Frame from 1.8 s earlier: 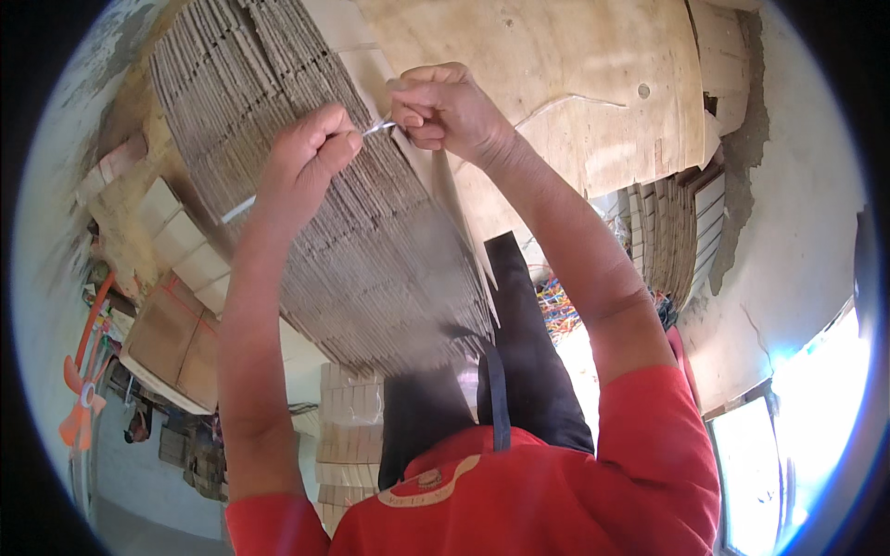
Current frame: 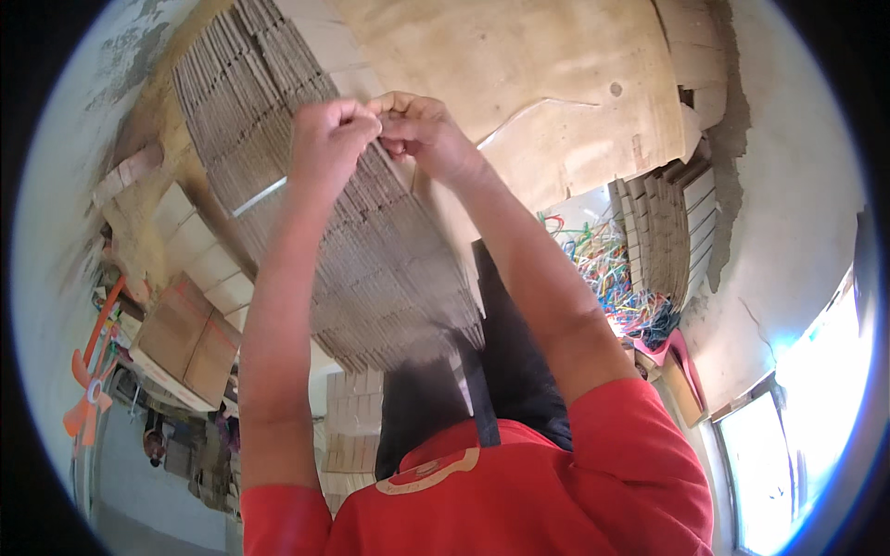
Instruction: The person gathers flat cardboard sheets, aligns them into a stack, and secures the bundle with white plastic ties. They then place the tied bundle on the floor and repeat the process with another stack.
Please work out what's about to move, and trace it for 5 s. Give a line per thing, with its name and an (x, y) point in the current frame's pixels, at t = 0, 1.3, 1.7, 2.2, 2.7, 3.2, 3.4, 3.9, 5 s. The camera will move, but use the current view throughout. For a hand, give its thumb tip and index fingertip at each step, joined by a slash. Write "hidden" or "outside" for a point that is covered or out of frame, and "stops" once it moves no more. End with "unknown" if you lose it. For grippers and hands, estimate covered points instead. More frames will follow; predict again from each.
stack of flat cardboard sheets: (341, 208) (341, 208) (341, 208) (333, 208) (334, 215) (363, 214) (349, 230) (343, 237) (350, 223)
white plastic tie: (373, 122) (369, 120) (366, 121) (365, 132) (304, 153) stops
white plastic tie: (535, 101) (535, 101) (535, 101) (535, 101) (535, 101) (535, 101) (340, 243) (317, 212) (398, 287)
left hand: (376, 125)/(372, 131) (357, 124)/(365, 107) (355, 122)/(354, 123) (343, 145)/(340, 147) (292, 284)/(251, 276) (333, 302)/(332, 284) (322, 263)/(327, 266) (291, 249)/(293, 250) (355, 326)/(363, 313)
right hand: (375, 117)/(372, 121) (375, 127)/(374, 120) (373, 122)/(377, 118) (389, 127)/(391, 132) (435, 172)/(425, 152) (352, 319)/(335, 303) (348, 319)/(344, 308) (358, 319)/(356, 317) (378, 322)/(362, 313)

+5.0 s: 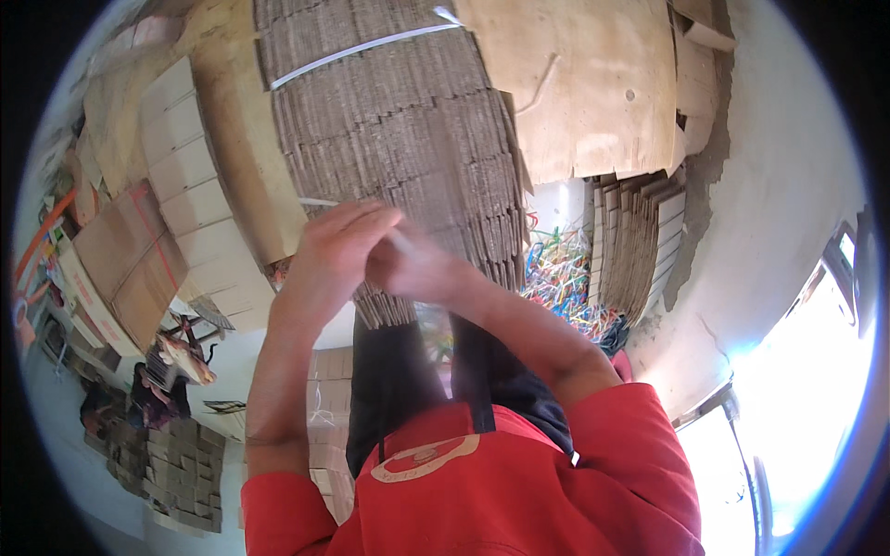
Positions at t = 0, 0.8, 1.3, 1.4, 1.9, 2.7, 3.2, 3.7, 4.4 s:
white plastic tie: (389, 234) (453, 149) (442, 139) (448, 136) (440, 159) (329, 196) (421, 133) (411, 137) (333, 201)
left hand: (375, 229)/(397, 208) (481, 165)/(486, 160) (479, 162)/(490, 156) (478, 163)/(490, 156) (481, 151)/(486, 146) (510, 132)/(511, 122) (449, 137)/(453, 129) (477, 150)/(480, 157) (436, 149)/(448, 155)
right hand: (377, 253)/(365, 235) (507, 140)/(502, 111) (514, 122)/(512, 131) (521, 109)/(513, 120) (504, 127)/(504, 148) (471, 140)/(466, 146) (476, 139)/(469, 142) (471, 136)/(467, 139) (459, 168)/(469, 161)

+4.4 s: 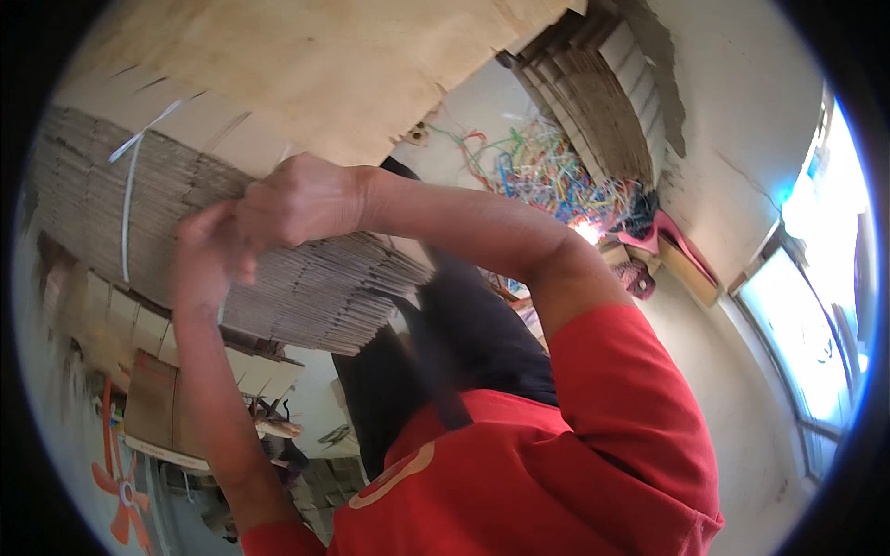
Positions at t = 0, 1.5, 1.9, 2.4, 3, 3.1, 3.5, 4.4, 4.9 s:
white plastic tie: (222, 306) (283, 203) (287, 221) (283, 221) (280, 234) (280, 234) (277, 236) (211, 312) (207, 322)
left hand: (241, 222)/(257, 214) (264, 224)/(267, 235) (268, 244)/(266, 248) (271, 241)/(267, 245) (266, 251)/(260, 259) (265, 257)/(258, 265) (266, 260)/(262, 261) (279, 226)/(273, 233) (267, 223)/(271, 202)
right hand: (268, 222)/(268, 212) (291, 191)/(295, 198) (328, 173)/(334, 177) (296, 225)/(301, 218) (290, 226)/(300, 225) (293, 226)/(303, 222) (298, 215)/(302, 231) (299, 209)/(292, 212) (290, 210)/(284, 212)

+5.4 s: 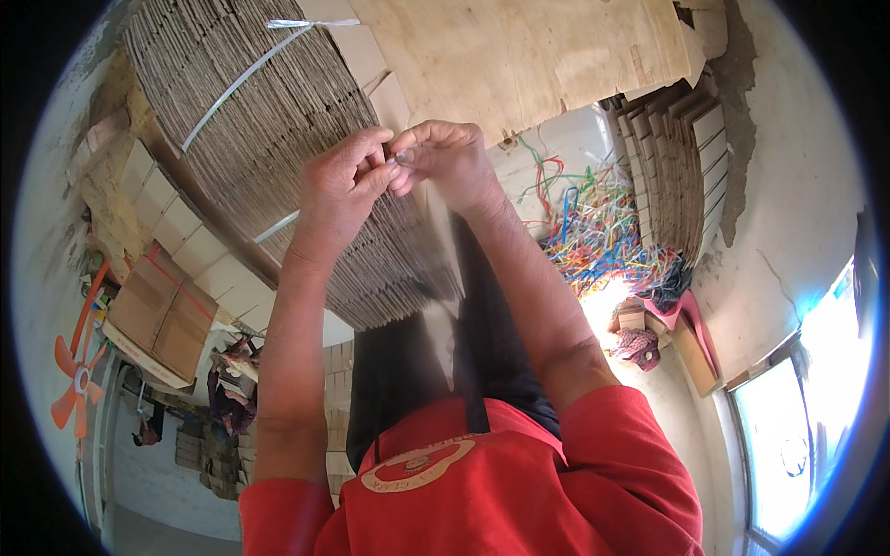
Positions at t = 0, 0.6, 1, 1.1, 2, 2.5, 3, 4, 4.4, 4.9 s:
white plastic tie: (278, 227) (278, 226) (280, 224) (281, 224) (283, 222) (280, 224) (381, 156) (391, 160) stops
left hand: (389, 165)/(393, 148) (382, 160)/(385, 155) (381, 160)/(379, 158) (382, 160)/(379, 159) (382, 152)/(387, 145) (379, 156)/(383, 147) (371, 151)/(387, 133) (376, 152)/(381, 148) (374, 154)/(379, 149) (376, 164)/(378, 158)
right hand: (400, 149)/(393, 148) (406, 162)/(400, 157) (400, 166)/(396, 159) (402, 159)/(399, 150) (399, 155)/(398, 141) (398, 161)/(398, 153) (391, 155)/(394, 145) (400, 175)/(409, 156) (398, 169)/(399, 156) (398, 163)/(399, 160)

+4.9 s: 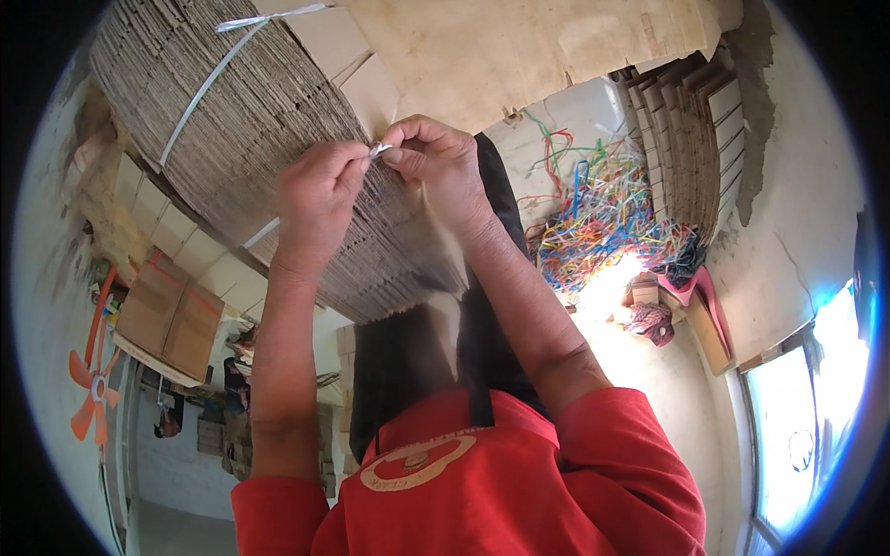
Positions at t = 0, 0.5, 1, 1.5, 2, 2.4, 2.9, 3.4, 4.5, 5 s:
white plastic tie: (378, 149) (365, 160) (359, 163) (361, 162) (272, 227) (358, 169) (367, 154) (375, 150) (356, 161) (259, 240)
left hand: (362, 158)/(362, 151) (351, 157)/(346, 150) (331, 163)/(337, 157) (347, 164)/(350, 174) (377, 152)/(372, 163) (349, 147)/(350, 135) (360, 161)/(373, 132) (361, 152)/(372, 141) (336, 167)/(323, 146) (338, 186)/(332, 149)
right hand: (386, 154)/(387, 152) (388, 149)/(388, 144) (393, 139)/(389, 142) (381, 137)/(378, 140) (381, 152)/(372, 154) (382, 146)/(375, 153) (382, 158)/(378, 149) (383, 154)/(390, 142) (461, 126)/(465, 115) (411, 132)/(417, 107)

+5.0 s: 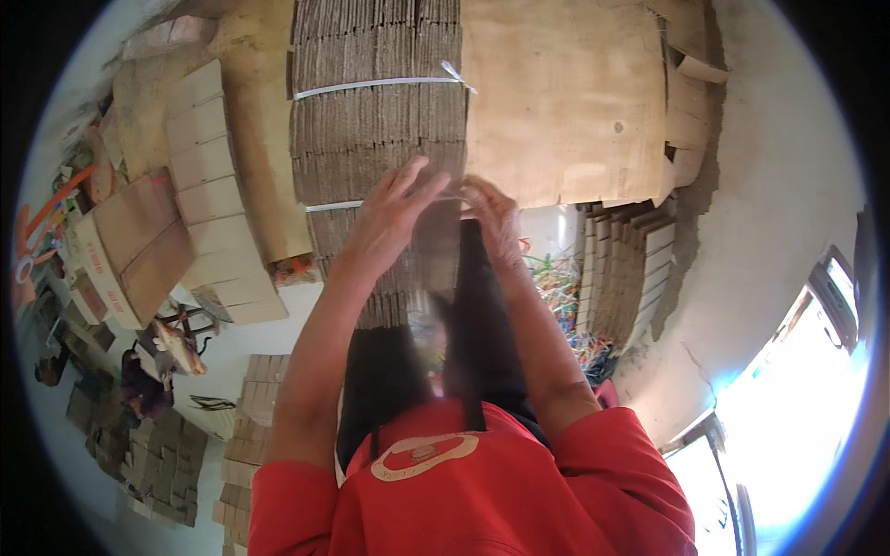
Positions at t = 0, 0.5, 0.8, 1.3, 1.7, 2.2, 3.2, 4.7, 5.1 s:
stack of flat cardboard sheets: (378, 139) (378, 139) (378, 139) (378, 139) (402, 131) (399, 144) (257, 371) (305, 417) (305, 417)
white plastic tie: (387, 82) (387, 82) (387, 82) (387, 82) (405, 76) (393, 81) (214, 402) (280, 451) (280, 451)
white plastic tie: (341, 206) (348, 204) (346, 204) (404, 197) (410, 194) (414, 203) (377, 427) (316, 445) (316, 445)
left hand: (416, 201)/(436, 175) (435, 198)/(438, 195) (436, 193)/(440, 191) (382, 167)/(363, 135) (331, 150)/(311, 131) (357, 184)/(314, 141) (357, 515)/(295, 532) (315, 460)/(310, 475) (474, 353)/(474, 343)
right hand: (469, 192)/(472, 178) (465, 202)/(462, 196) (466, 198)/(468, 199) (498, 167)/(492, 164) (487, 102)/(470, 106) (481, 114)/(463, 125) (287, 259)/(302, 266) (282, 415)/(294, 407) (253, 309)/(253, 301)

